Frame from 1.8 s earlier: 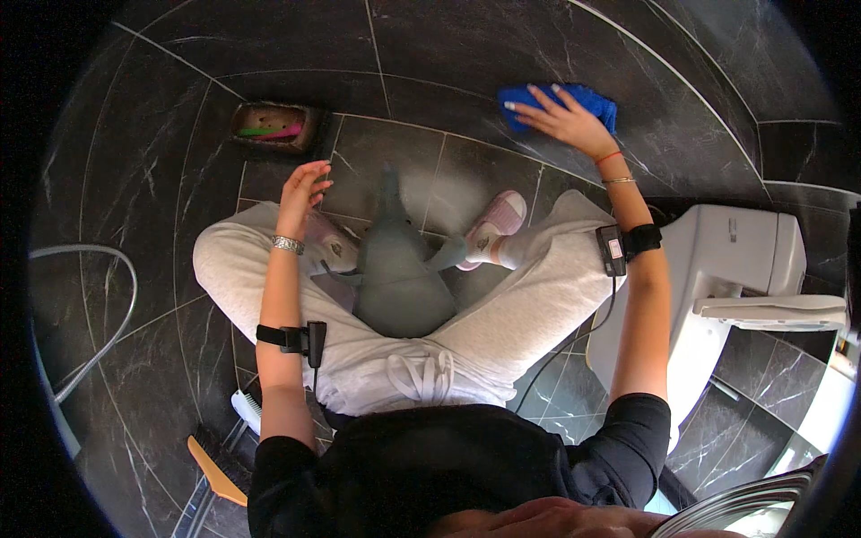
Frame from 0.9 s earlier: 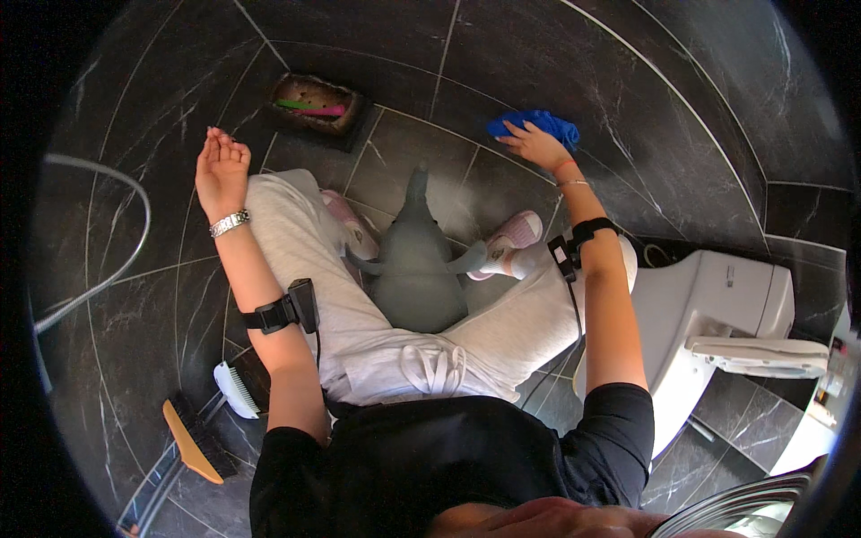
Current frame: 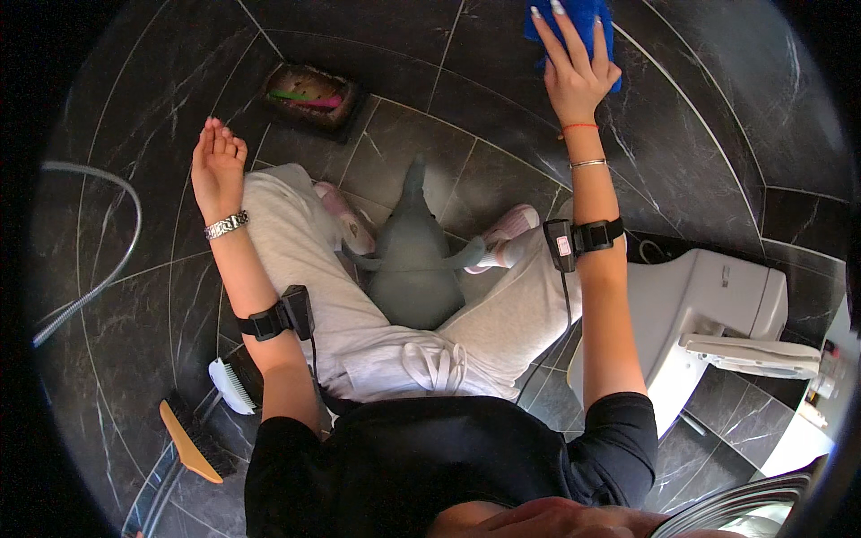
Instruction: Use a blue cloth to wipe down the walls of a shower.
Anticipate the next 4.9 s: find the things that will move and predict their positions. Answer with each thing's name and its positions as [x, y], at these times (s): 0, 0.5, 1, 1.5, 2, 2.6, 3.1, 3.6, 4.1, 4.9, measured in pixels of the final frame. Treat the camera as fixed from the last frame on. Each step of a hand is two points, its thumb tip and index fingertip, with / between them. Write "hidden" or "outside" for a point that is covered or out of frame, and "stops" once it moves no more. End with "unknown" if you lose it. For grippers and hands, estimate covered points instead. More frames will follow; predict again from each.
blue cloth: [574, 35] [501, 121] [554, 134] [716, 154] [651, 143] [537, 132] [683, 128] [674, 126] [557, 146] [673, 187]
left hand: [204, 135]/[211, 120] [231, 113]/[243, 97] [216, 119]/[227, 102] [215, 119]/[227, 104] [211, 124]/[221, 109] [222, 109]/[232, 96] [225, 109]/[236, 93] [212, 122]/[223, 107] [222, 110]/[234, 95] [221, 111]/[231, 97]
right hand: [563, 44]/[543, 13] [486, 136]/[479, 130] [562, 134]/[548, 116] [714, 136]/[750, 161] [620, 133]/[652, 133] [568, 123]/[557, 117] [721, 148]/[706, 124] [638, 110]/[678, 115] [591, 147]/[577, 129] [675, 174]/[698, 200]

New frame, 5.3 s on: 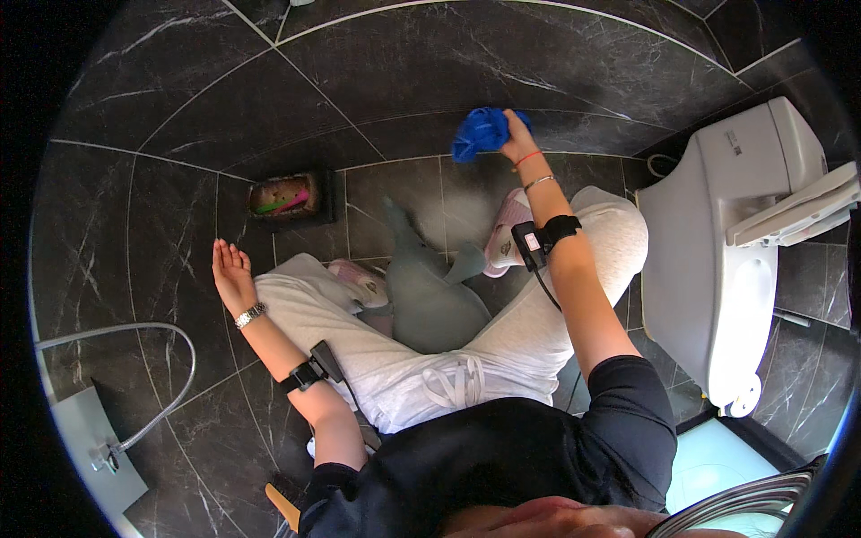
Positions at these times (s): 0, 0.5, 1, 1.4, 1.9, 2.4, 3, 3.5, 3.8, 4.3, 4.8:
blue cloth: [484, 133] [507, 44] [592, 116] [513, 124] [483, 37] [639, 98] [503, 130] [485, 32] [565, 2] [364, 6] [589, 5]
left hand: [215, 251]/[218, 236] [212, 254]/[215, 239] [212, 256]/[214, 243] [216, 247]/[218, 233] [211, 266]/[212, 251] [212, 256]/[214, 241] [213, 254]/[214, 240] [213, 279]/[212, 265] [215, 278]/[214, 263] [221, 265]/[223, 248] [222, 268]/[224, 251]
right hand: [499, 104]/[490, 106] [523, 14]/outside [608, 103]/[642, 115] [528, 104]/[521, 105] [569, 6]/outside [622, 81]/[670, 88] [508, 105]/[496, 108] outside outside [346, 23]/outside outside

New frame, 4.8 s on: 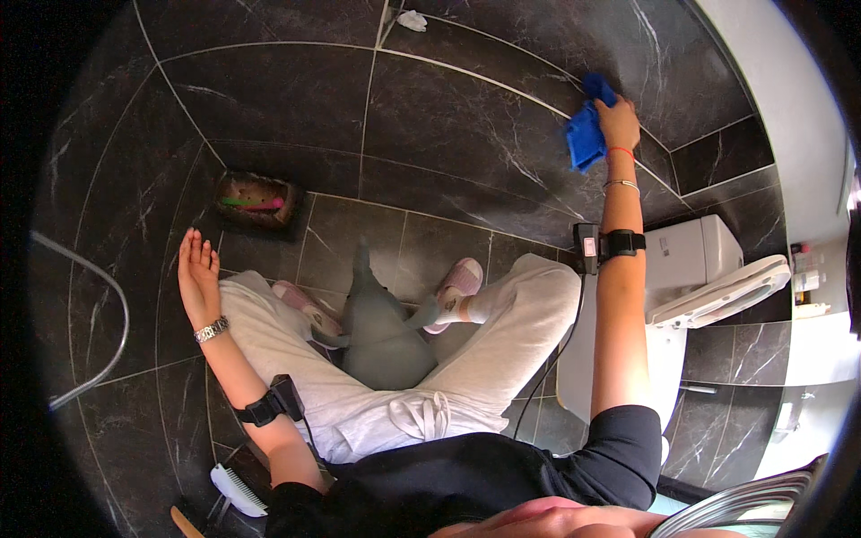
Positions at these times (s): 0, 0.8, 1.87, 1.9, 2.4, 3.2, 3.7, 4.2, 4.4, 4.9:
blue cloth: [588, 125] [483, 78] [487, 164] [485, 154] [397, 58] [379, 135] outside [401, 140] [465, 183] [565, 146]
left hand: [185, 244]/[191, 227] [210, 227]/[221, 214] [206, 230]/[218, 216] [206, 230]/[218, 216] [212, 232]/[224, 218] [201, 244]/[210, 226] [203, 245]/[211, 227] [215, 229]/[224, 213] [196, 245]/[205, 226] [182, 253]/[191, 234]
right hand: [597, 96]/[615, 92] [482, 38]/[488, 24] [489, 179]/[471, 172] [489, 168]/[468, 157] [393, 63]/[357, 37] [359, 157]/[340, 152] [395, 2]/outside [394, 154]/[378, 151] [450, 193]/[443, 191] [568, 148]/[584, 127]

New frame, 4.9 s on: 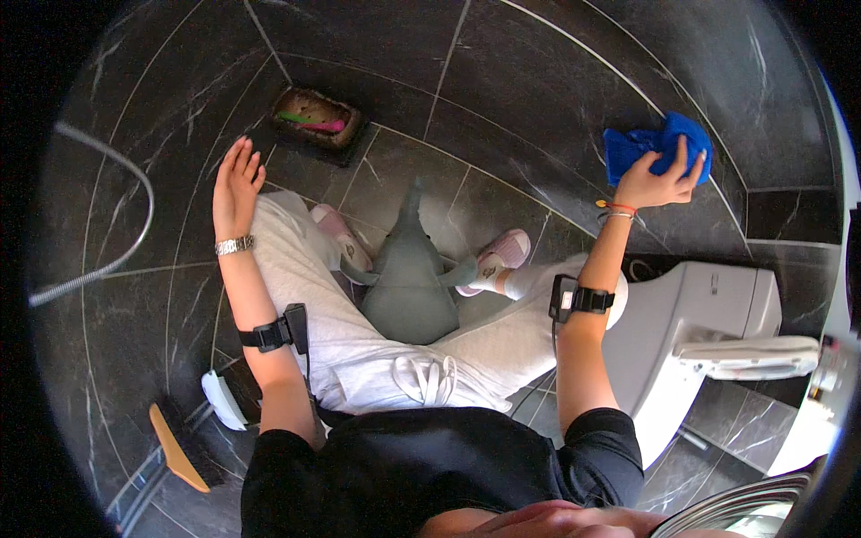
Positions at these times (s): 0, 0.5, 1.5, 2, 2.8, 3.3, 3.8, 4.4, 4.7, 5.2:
blue cloth: [657, 151] [506, 155] [589, 186] [544, 143] [531, 170] [641, 136] [538, 166] [648, 103] stops
left hand: [229, 153]/[244, 135] [226, 153]/[238, 136] [233, 145]/[247, 129] [241, 140]/[254, 125] [248, 135]/[261, 120] [244, 144]/[256, 128] [273, 137]/[286, 127] [338, 162]/[335, 159] [369, 172]/[363, 168] [385, 173]/[379, 171]
right hand: [658, 153]/[681, 138] [519, 141]/[510, 135] [613, 186]/[606, 170] [576, 141]/[567, 132] [552, 164]/[545, 158] [663, 142]/[673, 131] [558, 164]/[608, 143] [648, 92]/[678, 87] [626, 70]/[673, 75] [650, 65]/[668, 58]

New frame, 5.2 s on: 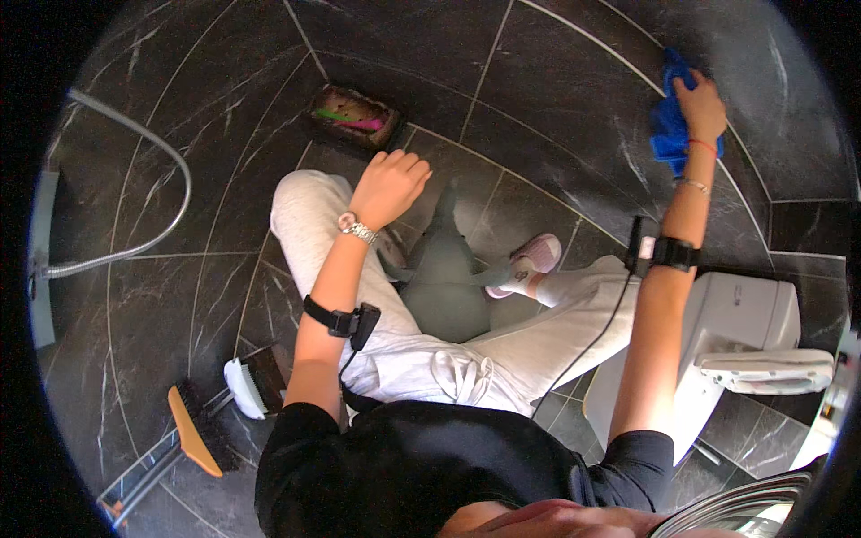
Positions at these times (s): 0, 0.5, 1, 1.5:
blue cloth: [677, 114] [658, 115] [640, 89] [624, 164]
left hand: [426, 172]/[420, 170] [408, 174]/[401, 175] [413, 177]/[407, 175] [393, 176]/[387, 176]
right hand: [677, 75]/[694, 67] [669, 70]/[677, 56] [623, 81]/[625, 51] [597, 172]/[582, 160]

